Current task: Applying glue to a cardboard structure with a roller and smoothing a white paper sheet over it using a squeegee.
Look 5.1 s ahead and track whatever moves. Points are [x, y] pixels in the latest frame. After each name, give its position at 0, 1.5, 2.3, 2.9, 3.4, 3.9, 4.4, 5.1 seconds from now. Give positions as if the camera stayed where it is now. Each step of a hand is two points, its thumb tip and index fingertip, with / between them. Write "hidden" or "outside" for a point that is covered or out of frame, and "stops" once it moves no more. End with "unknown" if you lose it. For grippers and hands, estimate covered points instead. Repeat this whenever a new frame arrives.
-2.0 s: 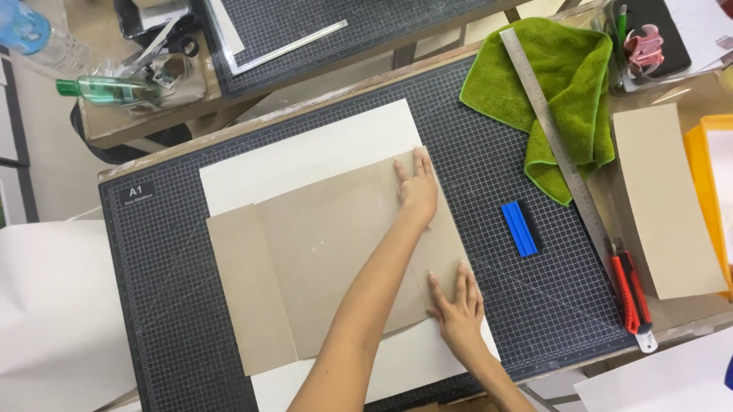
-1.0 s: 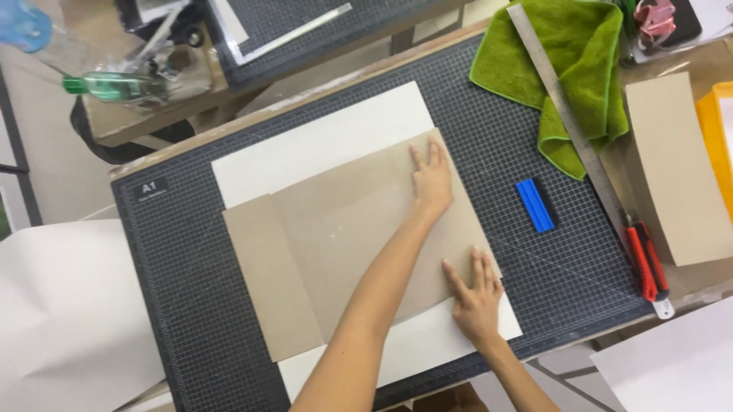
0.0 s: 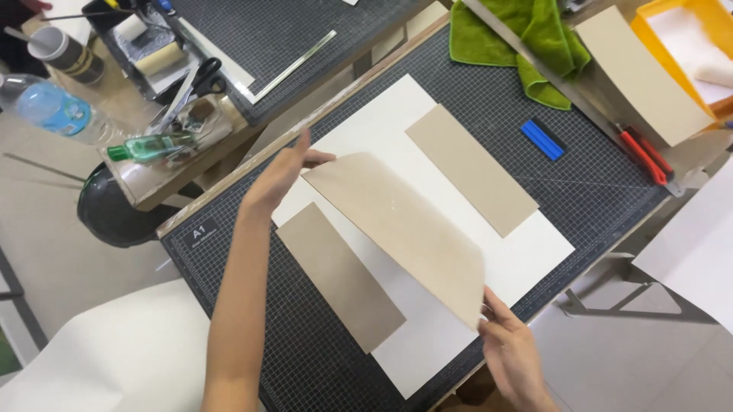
large square cardboard panel: [395, 235] [415, 221] [414, 222] [411, 224] [408, 220] stops
left hand: [305, 129]/[337, 159] [381, 137]/[381, 154] [384, 140]/[375, 152] [384, 165]/[377, 155] [457, 176]/[441, 155] [455, 170]/[440, 150] [449, 148]/[426, 128] [388, 179]/[347, 173]
right hand: [479, 324]/[479, 285] [487, 247]/[473, 269] [485, 252]/[469, 269] [484, 253]/[468, 269] [483, 252]/[472, 269] [467, 168]/[476, 152] [463, 193]/[480, 175] [469, 189]/[481, 166]

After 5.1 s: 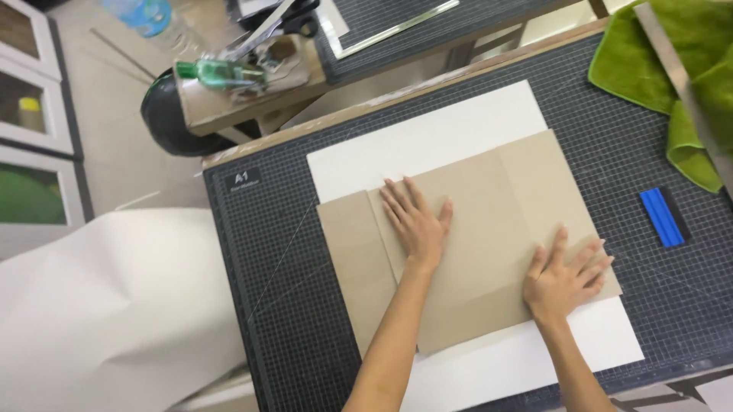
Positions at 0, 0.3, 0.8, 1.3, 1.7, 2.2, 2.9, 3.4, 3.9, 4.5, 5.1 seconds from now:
left hand: [449, 199]/[407, 177] [456, 266]/[422, 237] [498, 206]/[489, 172] [565, 174]/[571, 139] [550, 186]/[564, 150] [546, 177]/[553, 147] [474, 303]/[442, 269] [355, 316]/[338, 304] [353, 297]/[353, 295] [353, 356]/[349, 342] [361, 337]/[363, 333]
right hand: [539, 246]/[565, 226] [538, 245]/[564, 223] [510, 261]/[525, 229] [508, 262]/[528, 230] [506, 262]/[530, 230] [507, 262]/[530, 230] [509, 263]/[531, 232] [449, 275]/[441, 250] [419, 274]/[416, 259] [428, 269]/[420, 258] [429, 268]/[420, 258]

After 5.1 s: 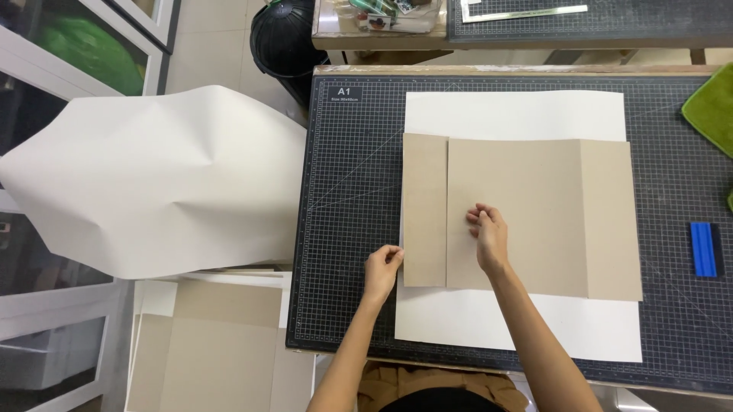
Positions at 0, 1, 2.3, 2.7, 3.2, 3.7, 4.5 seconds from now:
narrow cardboard strip: [425, 211] [377, 182] [424, 207] stops
left hand: [402, 252]/[403, 251] [394, 273]/[397, 269] [449, 236]/[407, 211] [451, 238]/[409, 215] [451, 239]/[410, 216] [455, 238]/[414, 216] [458, 271]/[431, 241]
right hand: [483, 213]/[476, 206] [385, 256]/[428, 177] [457, 163]/[455, 143] [449, 164]/[448, 143] stops

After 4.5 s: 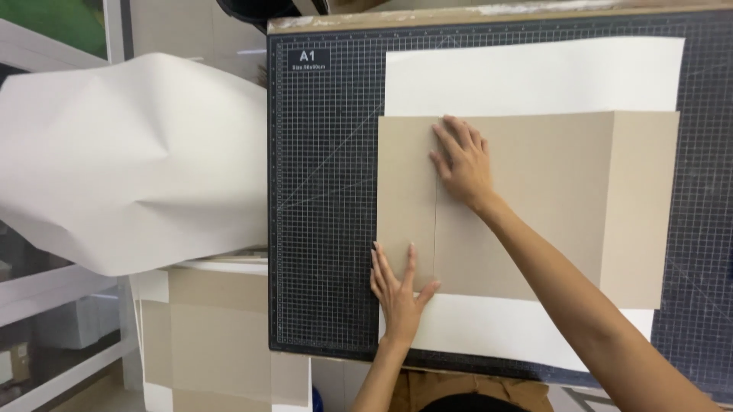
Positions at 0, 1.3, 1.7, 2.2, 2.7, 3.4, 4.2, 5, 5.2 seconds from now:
left hand: [440, 282]/[411, 246] [436, 278]/[417, 248] [436, 280]/[417, 249] [436, 277]/[423, 247] [442, 242]/[432, 210] [474, 148]/[452, 110] [482, 144]/[456, 105] [508, 267]/[522, 229] [574, 224]/[593, 190]
right hand: [431, 153]/[434, 125] [426, 136]/[431, 119] [426, 137]/[432, 120] [428, 137]/[446, 107] [430, 138]/[437, 98] [609, 123]/[659, 117] [614, 191]/[649, 183] [611, 236]/[657, 237] [606, 236]/[654, 239]

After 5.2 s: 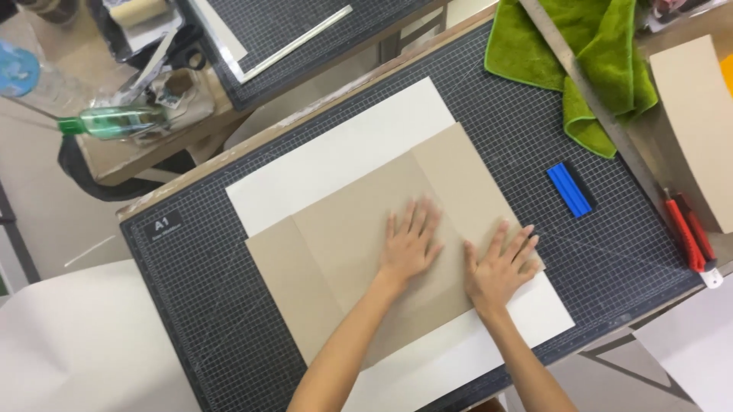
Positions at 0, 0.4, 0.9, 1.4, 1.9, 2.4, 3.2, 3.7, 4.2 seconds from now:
large square cardboard panel: [384, 259] [384, 259] [384, 259] [384, 259] [384, 259] [384, 259] [384, 259] [384, 259] [445, 284]
narrow cardboard strip: [298, 300] [298, 300] [298, 300] [298, 300] [298, 300] [298, 300] [298, 300] [298, 300] [339, 346]
narrow cardboard strip: [476, 209] [476, 209] [476, 209] [476, 209] [476, 209] [476, 209] [476, 209] [476, 209] [545, 226]
white paper sheet: [393, 259] [393, 259] [393, 259] [393, 259] [393, 259] [393, 259] [393, 259] [417, 285] [460, 317]
left hand: [442, 245]/[439, 212] [475, 157]/[454, 116] [500, 203]/[487, 165] [434, 209]/[423, 181] [311, 210]/[273, 203] [410, 351]/[387, 311] [372, 388]/[344, 393] outside outside/[290, 411]
right hand: [467, 243]/[504, 224] [467, 244]/[508, 223] [481, 242]/[504, 227] [466, 246]/[504, 228] [466, 249]/[509, 224] [477, 248]/[517, 227] [486, 384]/[470, 350] [508, 387]/[482, 384] outside

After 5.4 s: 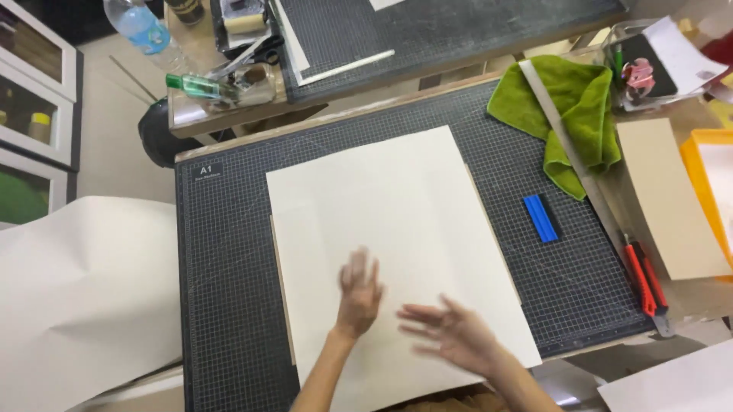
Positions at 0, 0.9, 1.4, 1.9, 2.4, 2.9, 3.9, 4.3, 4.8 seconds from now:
blue squeegee: [542, 217] [454, 227] [330, 243] [304, 261] [288, 256] [292, 253] [428, 176] [476, 191] [411, 292]
left hand: [396, 302]/[392, 270] [371, 371]/[366, 333] [364, 380]/[367, 342] [367, 383]/[365, 352] [369, 380]/[366, 348] [363, 378]/[365, 343] [341, 269]/[313, 240] [339, 273]/[318, 245] [338, 280]/[347, 261]
right hand: [432, 302]/[407, 296] [463, 237]/[461, 224] [335, 252]/[326, 239] [315, 261]/[299, 249] [290, 260]/[280, 247] [306, 251]/[292, 241] [420, 181]/[430, 172] [458, 199]/[468, 197] [406, 301]/[412, 285]

